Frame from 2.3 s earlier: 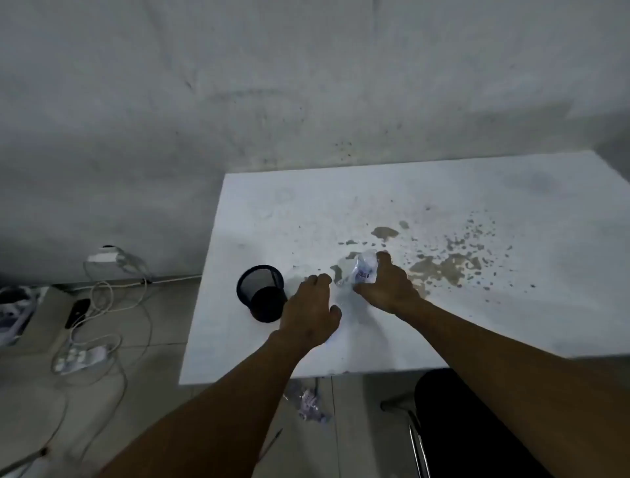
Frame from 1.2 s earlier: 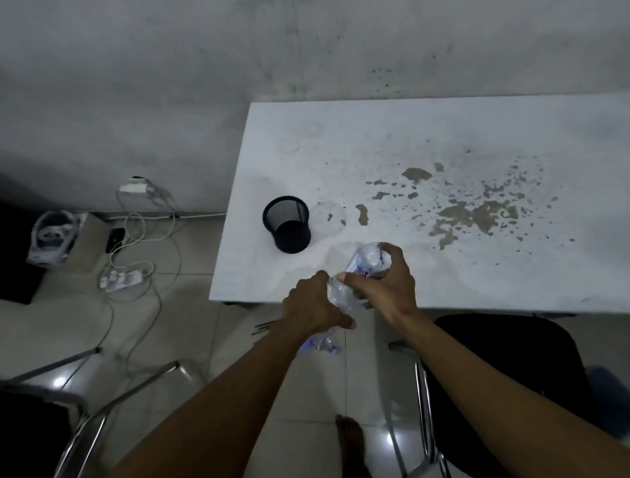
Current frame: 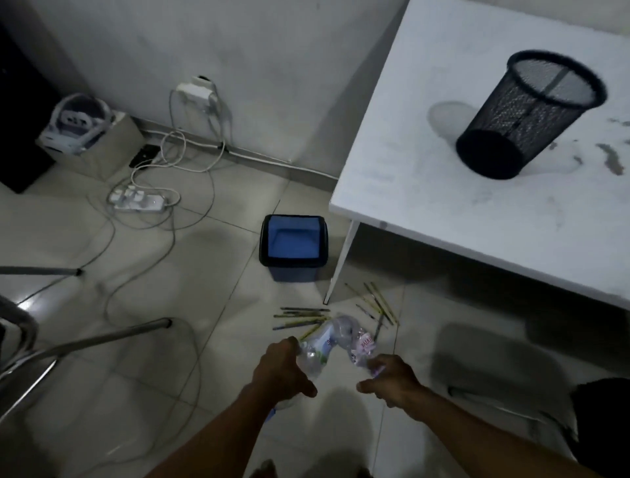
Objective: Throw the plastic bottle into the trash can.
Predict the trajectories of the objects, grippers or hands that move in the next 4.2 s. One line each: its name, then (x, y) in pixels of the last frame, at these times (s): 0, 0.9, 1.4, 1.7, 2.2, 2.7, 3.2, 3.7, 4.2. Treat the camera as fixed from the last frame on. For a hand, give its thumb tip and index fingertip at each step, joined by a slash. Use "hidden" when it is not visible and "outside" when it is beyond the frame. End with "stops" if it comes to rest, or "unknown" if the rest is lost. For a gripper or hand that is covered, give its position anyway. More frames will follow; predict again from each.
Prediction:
crushed plastic bottle with green and white label: (311, 355) (307, 327) (297, 315) (281, 285) (272, 253) (269, 225) (267, 218) (275, 214) (271, 214)
crushed plastic bottle with red and white label: (360, 345) (357, 342) (355, 330) (335, 325) (301, 295) (305, 268) (299, 256) (294, 251) (290, 251)
blue trash can swing lid: (294, 239) (294, 239) (294, 239) (294, 239) (294, 239) (294, 239) (294, 239) (286, 225) (296, 219)
left hand: (321, 390)/(300, 347) (314, 344)/(302, 321) (306, 334)/(290, 313) (291, 305)/(276, 286) (277, 253)/(274, 260) (263, 232)/(268, 231) (266, 224)/(263, 224) (281, 234)/(262, 216) (275, 234)/(261, 219)
right hand: (352, 389)/(366, 368) (346, 356)/(366, 329) (347, 352)/(365, 319) (325, 350)/(339, 308) (292, 321)/(300, 273) (301, 277)/(306, 250) (302, 253)/(294, 238) (301, 243)/(291, 233) (293, 249)/(292, 242)

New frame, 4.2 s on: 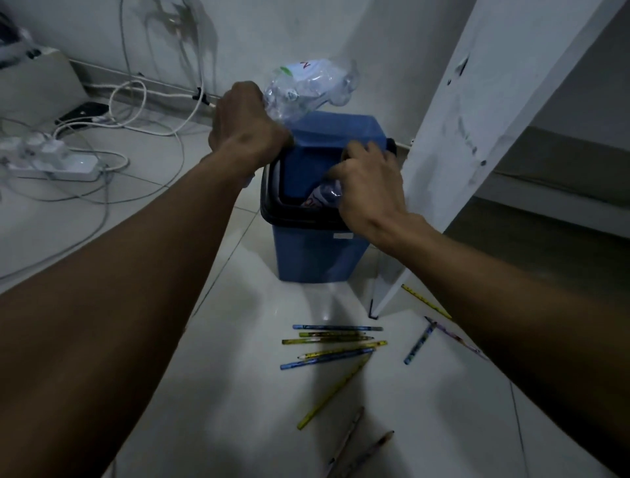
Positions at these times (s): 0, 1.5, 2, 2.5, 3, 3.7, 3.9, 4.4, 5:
crushed plastic bottle with green and white label: (295, 94) (356, 58) (364, 114) (320, 170) (315, 176) (291, 189) (289, 188) hidden hidden
blue trash can swing lid: (333, 140) (336, 174) (310, 146) (332, 128) (333, 128) (332, 136) stops
left hand: (301, 144)/(270, 115) (307, 47)/(304, 128) (301, 177)/(283, 132) (289, 166)/(278, 137) (303, 164)/(283, 132) (300, 162)/(287, 129) (297, 159)/(283, 128) (295, 160)/(279, 128) (294, 153)/(274, 101)
right hand: (334, 182)/(329, 174) (332, 120)/(357, 71) (353, 145)/(370, 131) (351, 198)/(348, 164) (306, 190)/(310, 156) (294, 204)/(290, 196) (293, 202)/(286, 194) (302, 202)/(304, 206) (310, 196)/(311, 186)

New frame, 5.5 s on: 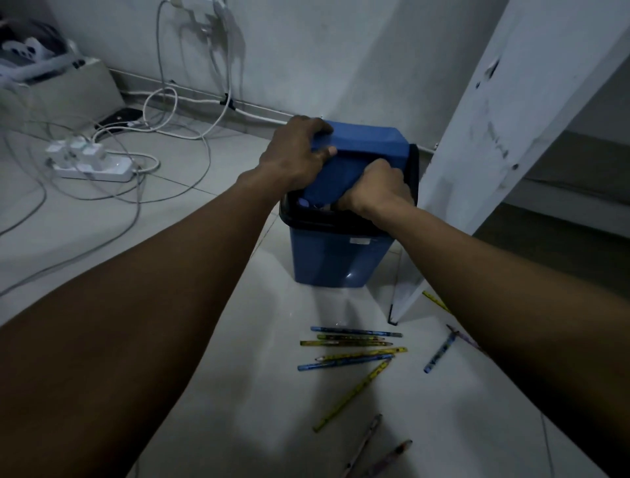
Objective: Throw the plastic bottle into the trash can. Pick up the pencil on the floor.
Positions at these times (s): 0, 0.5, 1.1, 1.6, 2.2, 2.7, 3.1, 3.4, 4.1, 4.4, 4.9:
blue trash can swing lid: (354, 158) (345, 170) (349, 182) (354, 179) stops
blue patterned pencil: (356, 331) (356, 331) (356, 331) (356, 331) (356, 331) (356, 331) (367, 333) (363, 326) (252, 335) (243, 334) (280, 334)
green and brown pencil: (349, 337) (349, 337) (349, 337) (349, 337) (349, 337) (349, 337) (349, 337) (349, 337) (349, 337) (336, 343) (320, 311)
left hand: (334, 147)/(328, 126) (333, 142)/(326, 129) (337, 135)/(329, 139) (339, 130)/(328, 106) (346, 299)/(343, 303) (354, 323)/(355, 316) (356, 336)/(354, 327) (353, 336)/(357, 332) (267, 330)/(273, 338) (255, 332)/(264, 338) (307, 322)/(302, 334)
right hand: (326, 203)/(356, 182) (347, 194)/(356, 180) (343, 164)/(359, 129) (358, 174)/(359, 127) (426, 355)/(413, 328) (446, 409)/(441, 385) (436, 400)/(433, 379) (420, 386)/(424, 372) (358, 332)/(348, 328) (354, 339)/(351, 342) (329, 325)/(327, 325)

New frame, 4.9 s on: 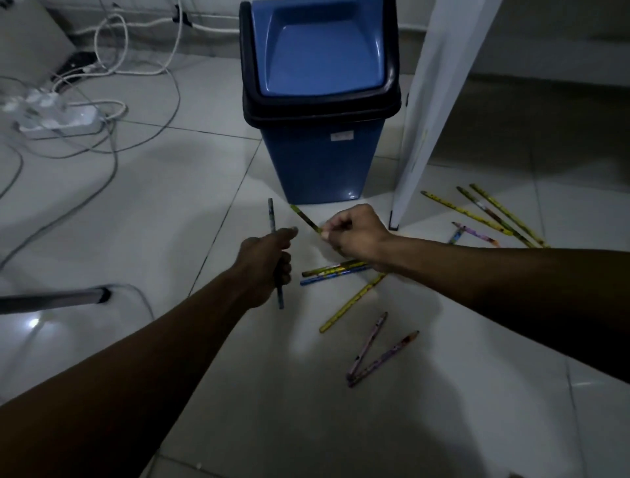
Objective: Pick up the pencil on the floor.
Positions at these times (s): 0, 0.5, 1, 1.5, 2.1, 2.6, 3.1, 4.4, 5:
blue patterned pencil: (276, 253) (285, 246) (257, 266) (292, 247) (254, 257) (292, 246) (268, 250) hidden hidden
green and brown pencil: (313, 225) (288, 236) (261, 254) (296, 240) (257, 248) (296, 238) (270, 245) hidden hidden
dark yellow patterned pencil: (333, 268) (333, 268) (335, 269) (320, 249) (265, 269) hidden hidden hidden hidden
yellow patterned pencil: (348, 267) (348, 267) (348, 267) (349, 268) (351, 269) (324, 255) (286, 262) hidden hidden
blue patterned pencil: (338, 275) (338, 275) (338, 275) (338, 275) (338, 275) (338, 275) (339, 275) (435, 359) (470, 331)
long yellow patterned pencil: (351, 303) (351, 303) (351, 303) (351, 303) (351, 303) (351, 303) (351, 303) (359, 269) (361, 309)
purple patterned pencil: (384, 359) (384, 359) (384, 359) (384, 359) (384, 359) (384, 359) (384, 359) (379, 364) (439, 343)
bunch of mostly yellow pencils: hidden hidden hidden hidden hidden hidden hidden (357, 274) (369, 301)
left hand: (298, 235)/(295, 247) (299, 223)/(306, 237) (273, 241)/(278, 258) (315, 233)/(322, 243) (264, 236)/(272, 252) (318, 234)/(322, 243) (286, 244)/(295, 246) (361, 270)/(357, 273) (390, 333)/(359, 312)
right hand: (323, 235)/(321, 236) (360, 249)/(355, 246) (358, 269)/(357, 263) (323, 257)/(325, 257) (367, 267)/(362, 263) (316, 252)/(320, 251) (358, 274)/(354, 269) (386, 334)/(407, 348) (456, 317)/(450, 326)

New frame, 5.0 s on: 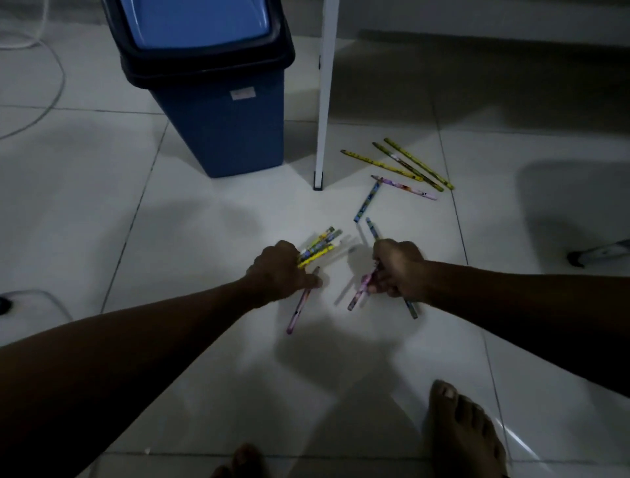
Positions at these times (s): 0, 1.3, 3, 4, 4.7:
blue patterned pencil: (392, 268) (372, 183) hidden hidden hidden
long yellow patterned pencil: (295, 268) (334, 205) hidden hidden hidden
pink patterned pencil: (303, 301) (343, 210) hidden hidden hidden
purple patterned pencil: (366, 284) (375, 188) hidden hidden hidden
short blue patterned pencil: (368, 201) (368, 201) (495, 124) hidden hidden
light pink patterned pencil: (405, 187) (405, 187) (474, 153) hidden hidden
yellow patterned pencil: (382, 166) (382, 166) (381, 175) (369, 201) (360, 194)
bunch of mostly yellow pencils: (300, 258) (330, 211) (352, 163) (365, 176) (357, 189)
bunch of pink, blue and green pencils: hidden hidden (484, 151) (431, 147) (420, 160)
left hand: (323, 283)/(293, 271) (352, 198)/(348, 208) (381, 170)/(361, 173) (374, 160)/(377, 169) (377, 178)/(371, 183)
right hand: (379, 258)/(374, 267) (366, 185)/(375, 188) (478, 148)/(470, 152) (417, 157)/(428, 152) (406, 164)/(419, 164)

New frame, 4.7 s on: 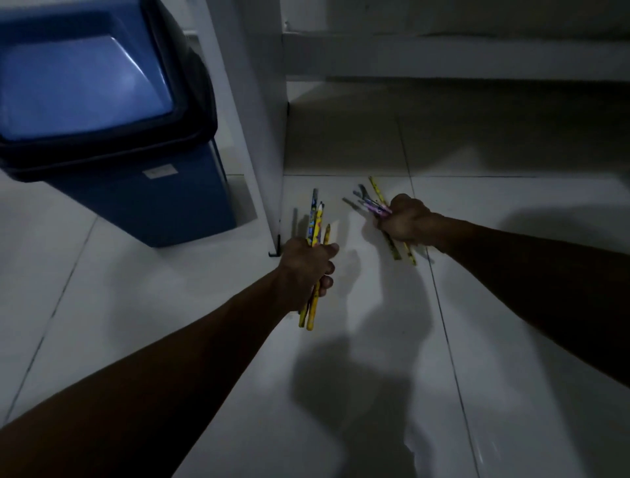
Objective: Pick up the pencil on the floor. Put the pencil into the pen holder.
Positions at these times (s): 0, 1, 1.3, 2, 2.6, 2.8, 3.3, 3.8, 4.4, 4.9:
bunch of mostly yellow pencils: (313, 261) (317, 292) (309, 294) (258, 306) (98, 142) (49, 42) hidden hidden hidden hidden
bunch of pink, blue and green pencils: (389, 217) (396, 235) (395, 240) (380, 204) (376, 176) (402, 131) hidden hidden hidden hidden
left hand: (336, 246)/(327, 254) (342, 274)/(335, 274) (323, 262)/(326, 277) (322, 274)/(278, 288) (180, 165)/(112, 169) (113, 122)/outside unknown
right hand: (373, 222)/(388, 221) (396, 204)/(394, 203) (391, 189)/(393, 224) (333, 174)/(357, 214) (344, 209)/(357, 216) (362, 172)/(393, 163) unknown

